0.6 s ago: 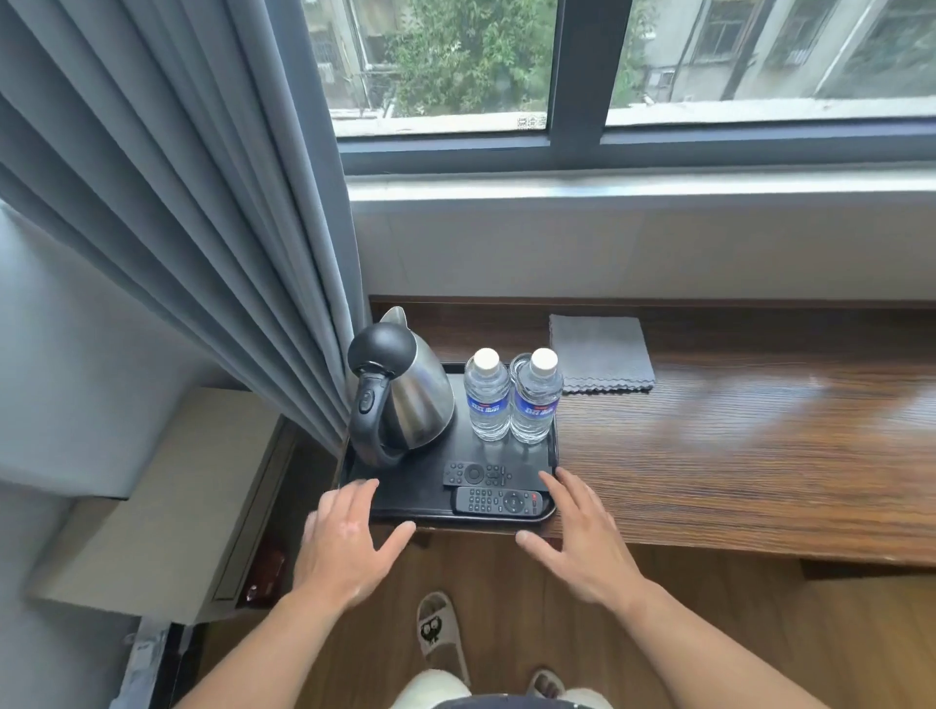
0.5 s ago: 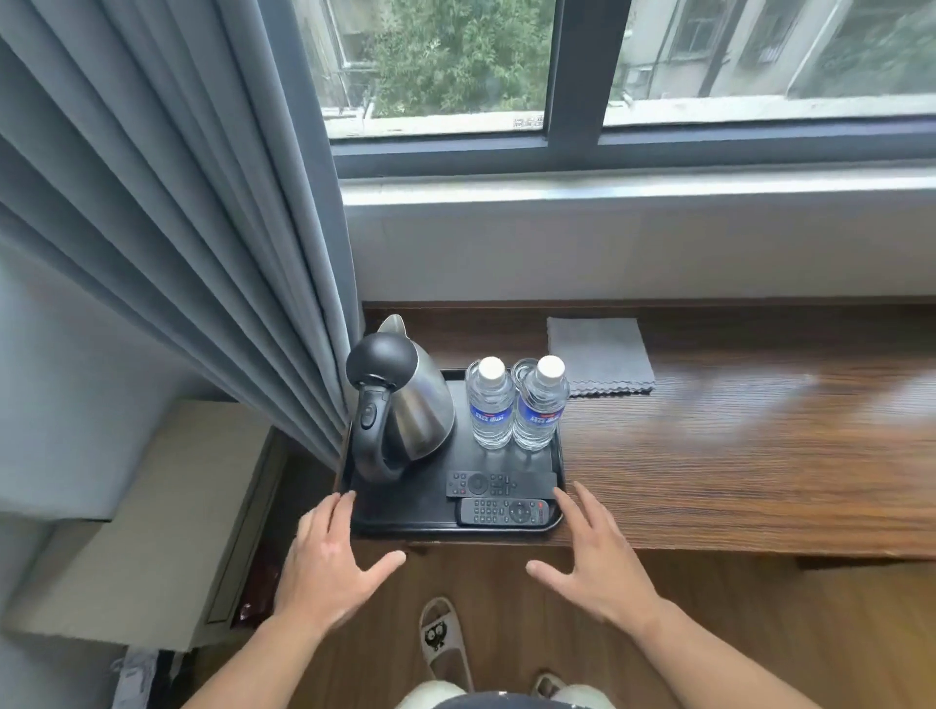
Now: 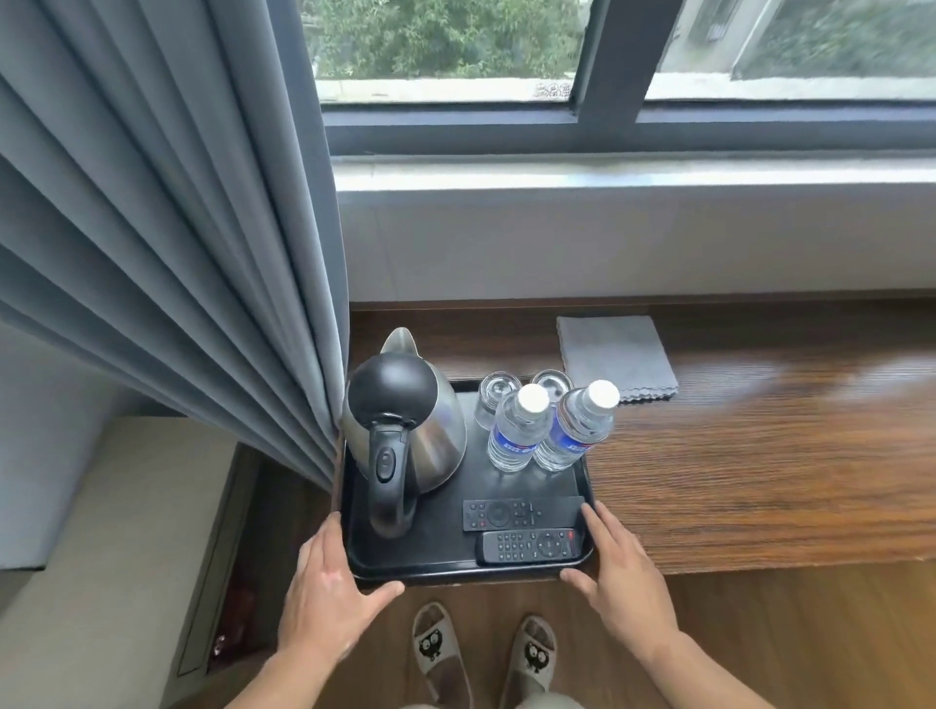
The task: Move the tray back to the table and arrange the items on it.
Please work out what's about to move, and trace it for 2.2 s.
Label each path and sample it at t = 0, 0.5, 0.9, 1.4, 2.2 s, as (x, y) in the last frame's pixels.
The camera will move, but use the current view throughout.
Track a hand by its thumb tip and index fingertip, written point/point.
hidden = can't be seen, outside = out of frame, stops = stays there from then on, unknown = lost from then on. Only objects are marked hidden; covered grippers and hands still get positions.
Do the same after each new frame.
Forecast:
black serving tray: (465, 485) (463, 476) (461, 436) (459, 398) (458, 398)
left hand: (407, 577)/(335, 506) (401, 571)/(332, 506) (400, 524)/(334, 465) (401, 481)/(337, 428) (401, 483)/(338, 429)
right hand: (558, 566)/(585, 498) (558, 562)/(579, 498) (550, 511)/(571, 455) (544, 469)/(566, 416) (544, 471)/(565, 417)

